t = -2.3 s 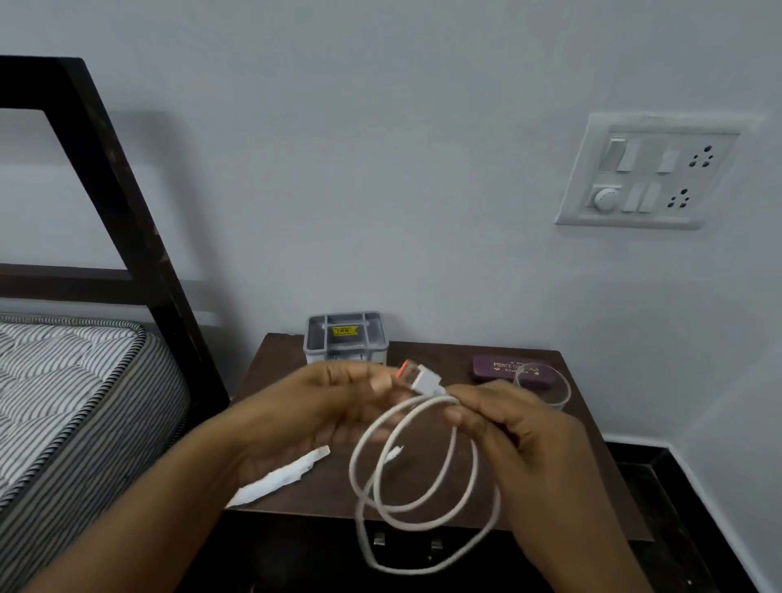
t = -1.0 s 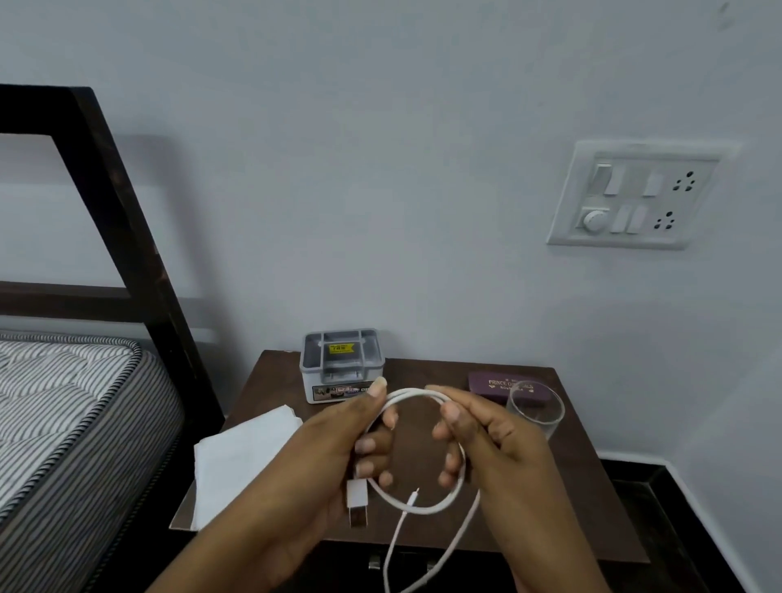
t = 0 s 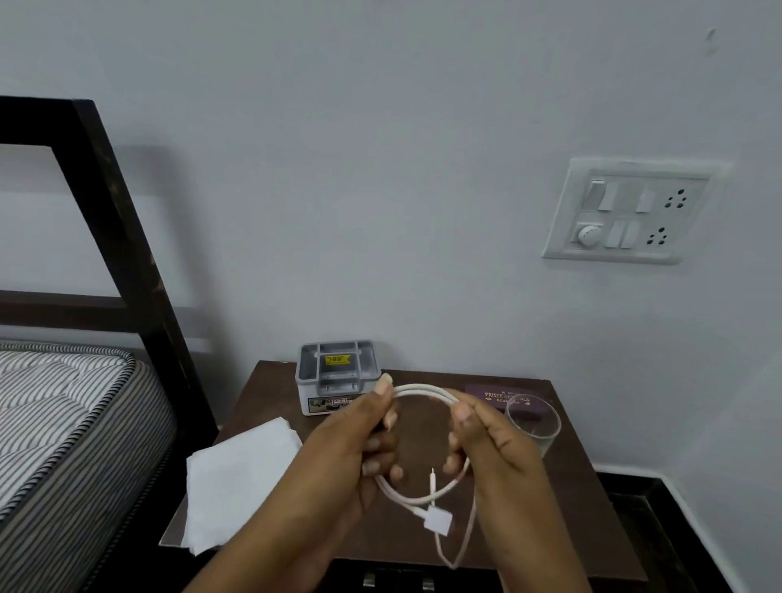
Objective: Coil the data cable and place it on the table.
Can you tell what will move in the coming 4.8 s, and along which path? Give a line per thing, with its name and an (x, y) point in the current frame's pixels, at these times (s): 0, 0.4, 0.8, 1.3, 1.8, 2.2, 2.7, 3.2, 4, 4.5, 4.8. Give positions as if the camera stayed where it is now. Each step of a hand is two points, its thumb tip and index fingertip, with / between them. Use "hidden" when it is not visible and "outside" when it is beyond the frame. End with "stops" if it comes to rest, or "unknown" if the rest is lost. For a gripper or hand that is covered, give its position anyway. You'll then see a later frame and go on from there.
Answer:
white USB data cable: (420, 449) (408, 435) (420, 478) (416, 476) (405, 475) (430, 475) (416, 482) (411, 534) (424, 526) (393, 469) (369, 459)
left hand: (394, 376)/(396, 426) (349, 393)/(370, 434) (375, 408)/(407, 457) (368, 403)/(378, 452) (347, 423)/(373, 462) (375, 426)/(400, 487) (354, 424)/(381, 470) (365, 418)/(423, 477) (399, 437)/(408, 491) (358, 395)/(358, 453) (329, 388)/(335, 440)
right hand: (455, 401)/(427, 394) (462, 437)/(433, 400) (465, 434)/(438, 429) (534, 413)/(452, 407) (426, 473)/(416, 447) (437, 458)/(447, 448) (422, 467)/(454, 457) (437, 508)/(434, 490) (429, 452)/(409, 469) (447, 447)/(422, 433) (456, 450)/(451, 461)

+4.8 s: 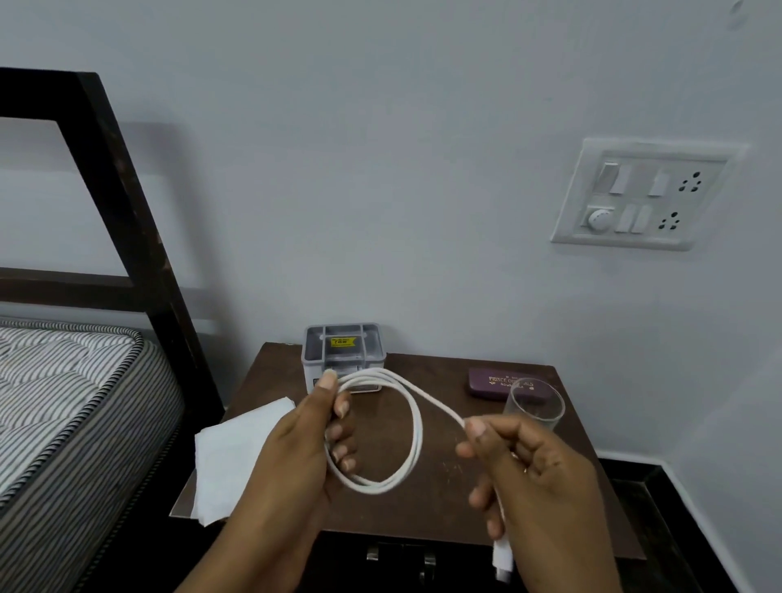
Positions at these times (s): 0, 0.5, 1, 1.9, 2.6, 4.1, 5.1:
white USB data cable: (376, 433) (403, 434) (406, 472) (409, 473) (398, 458) (384, 459) (408, 485)
left hand: (337, 364)/(343, 414) (342, 406)/(372, 433) (374, 411)/(390, 459) (352, 421)/(372, 468) (338, 422)/(366, 458) (321, 431)/(329, 455) (381, 441)/(392, 428)
right hand: (463, 426)/(457, 435) (446, 426)/(418, 433) (446, 433)/(434, 422) (471, 495)/(455, 455) (421, 460)/(413, 442) (428, 456)/(417, 434) (419, 465)/(428, 427)

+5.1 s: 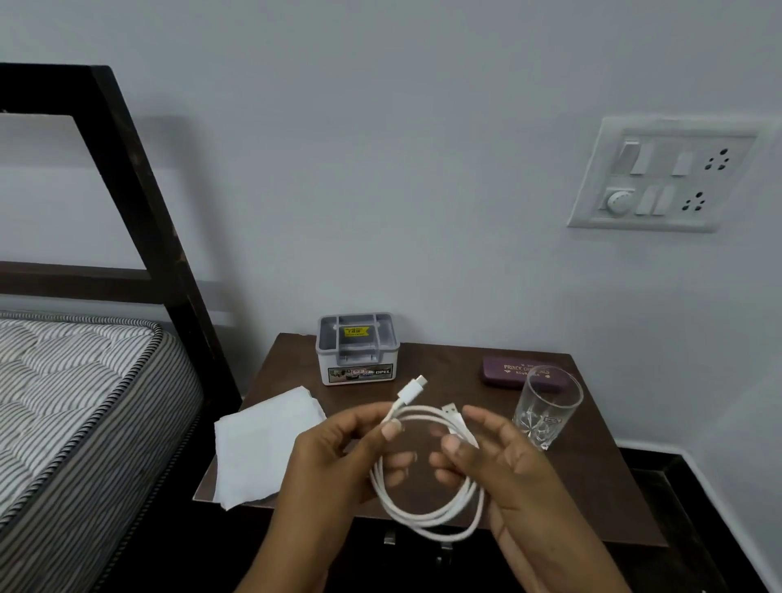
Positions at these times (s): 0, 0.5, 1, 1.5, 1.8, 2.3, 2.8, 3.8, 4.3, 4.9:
white USB data cable: (426, 470) (448, 463) (448, 469) (444, 468) (436, 468) (457, 493) (444, 494) (418, 458) (421, 459) (422, 471)
left hand: (399, 426)/(409, 413) (419, 442)/(441, 436) (407, 458)/(429, 433) (403, 455)/(413, 428) (401, 463)/(408, 436) (417, 488)/(444, 457) (427, 465)/(434, 468) (397, 423)/(404, 420) (399, 424)/(400, 401) (478, 400)/(474, 364)
right hand: (436, 450)/(445, 412) (481, 418)/(461, 406) (515, 463)/(461, 414) (482, 444)/(467, 418) (470, 440)/(458, 418) (473, 452)/(473, 441) (468, 463)/(467, 446) (435, 434)/(434, 421) (438, 440)/(439, 423) (505, 443)/(573, 425)

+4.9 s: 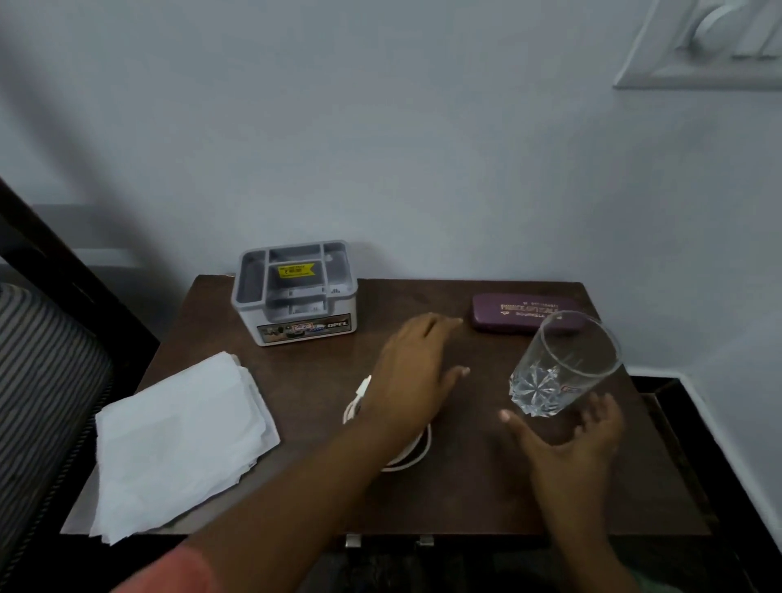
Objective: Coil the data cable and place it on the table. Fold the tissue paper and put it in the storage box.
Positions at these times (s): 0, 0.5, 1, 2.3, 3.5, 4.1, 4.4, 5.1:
white USB data cable: (391, 443) (391, 443) (391, 443) (457, 359) (463, 373) stops
stack of white tissues: (181, 445) (181, 445) (181, 445) (269, 463) (275, 474) stops
white tissue paper: hidden hidden hidden hidden (287, 463) (287, 462) (286, 461) (300, 436)
clear drinking glass: (562, 363) (561, 364) (568, 382) stops
left hand: (466, 363)/(461, 312) (499, 338)/(488, 286) (481, 329)/(469, 277) (292, 527)/(294, 483) (196, 524)/(208, 509) (195, 524)/(210, 509) (199, 518)/(209, 508) (271, 412)/(278, 435)
right hand: (502, 415)/(593, 386) (508, 403)/(566, 365) (510, 427)/(573, 378) (412, 394)/(417, 367) (223, 534)/(231, 474) (242, 519)/(242, 525) (257, 471)/(258, 472) (258, 513)/(241, 512)

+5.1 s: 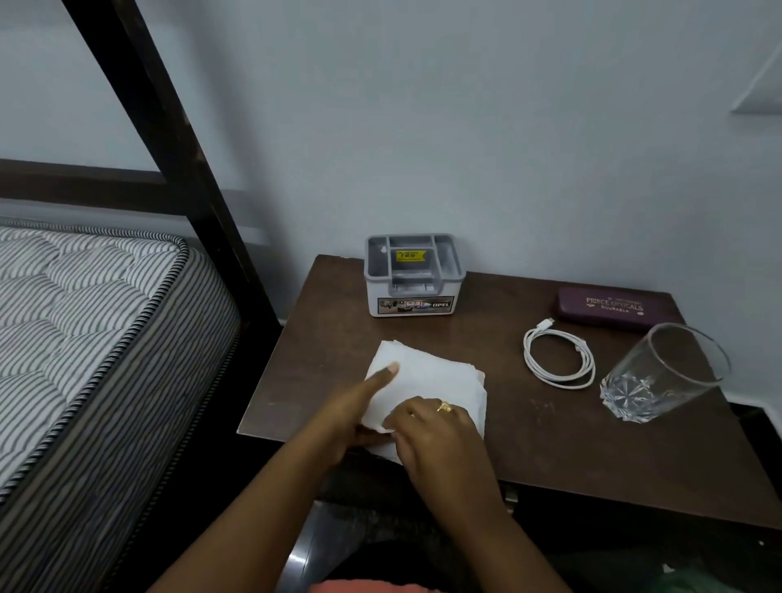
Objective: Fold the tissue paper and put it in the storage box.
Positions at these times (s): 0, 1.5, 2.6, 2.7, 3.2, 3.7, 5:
white tissue paper: (424, 385) (437, 402) (436, 425) (434, 424) (434, 304) (428, 193) (415, 228)
left hand: (401, 363)/(397, 386) (410, 406)/(418, 379) (421, 415)/(407, 372) (417, 417)/(402, 373) (423, 304)/(424, 307) (408, 194)/(415, 187) (406, 234)/(403, 231)
right hand: (398, 435)/(380, 434) (474, 408)/(470, 373) (519, 375)/(484, 367) (475, 407)/(486, 362) (436, 301)/(465, 230) (423, 221)/(433, 214) (423, 231)/(426, 228)

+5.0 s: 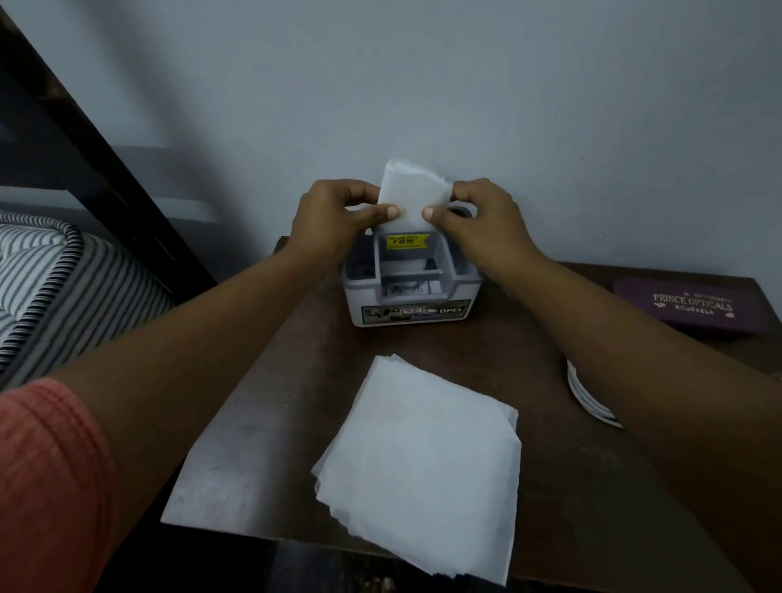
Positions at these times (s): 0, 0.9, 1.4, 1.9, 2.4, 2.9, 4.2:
white tissue paper: (424, 460) (424, 460) (424, 460) (406, 458) (413, 465) (421, 463) (419, 476)
left hand: (399, 208)/(395, 202) (337, 485)/(329, 472) (310, 487)/(320, 516) (314, 489)/(332, 526) (337, 489)/(349, 509) (302, 448)/(340, 471) (355, 470)/(365, 442)
right hand: (424, 202)/(428, 197) (340, 579)/(350, 555) (368, 503)/(360, 505) (327, 490)/(333, 508) (329, 509)/(334, 503) (387, 466)/(384, 467) (421, 493)/(416, 529)

